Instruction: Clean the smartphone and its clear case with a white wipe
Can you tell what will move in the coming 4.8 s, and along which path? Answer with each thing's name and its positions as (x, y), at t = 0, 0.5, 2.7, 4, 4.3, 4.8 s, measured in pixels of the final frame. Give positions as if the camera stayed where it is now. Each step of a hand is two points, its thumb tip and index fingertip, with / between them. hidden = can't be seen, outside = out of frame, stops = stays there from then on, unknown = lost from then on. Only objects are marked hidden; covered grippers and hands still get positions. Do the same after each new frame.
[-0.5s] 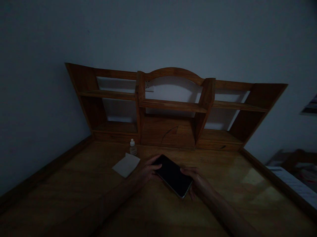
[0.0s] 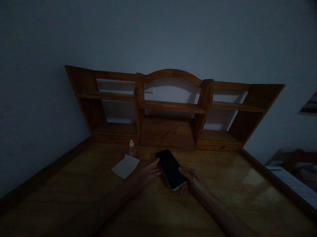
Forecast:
black smartphone with clear case: (171, 169) (169, 171) (172, 188) (172, 194) (171, 194) (171, 186)
left hand: (159, 160)/(163, 160) (163, 166)/(165, 166) unknown
right hand: (181, 167)/(177, 177) (176, 172)/(172, 177) (180, 170)/(178, 172) (176, 178)/(175, 169) (175, 181)/(173, 167) (175, 178)/(175, 165)

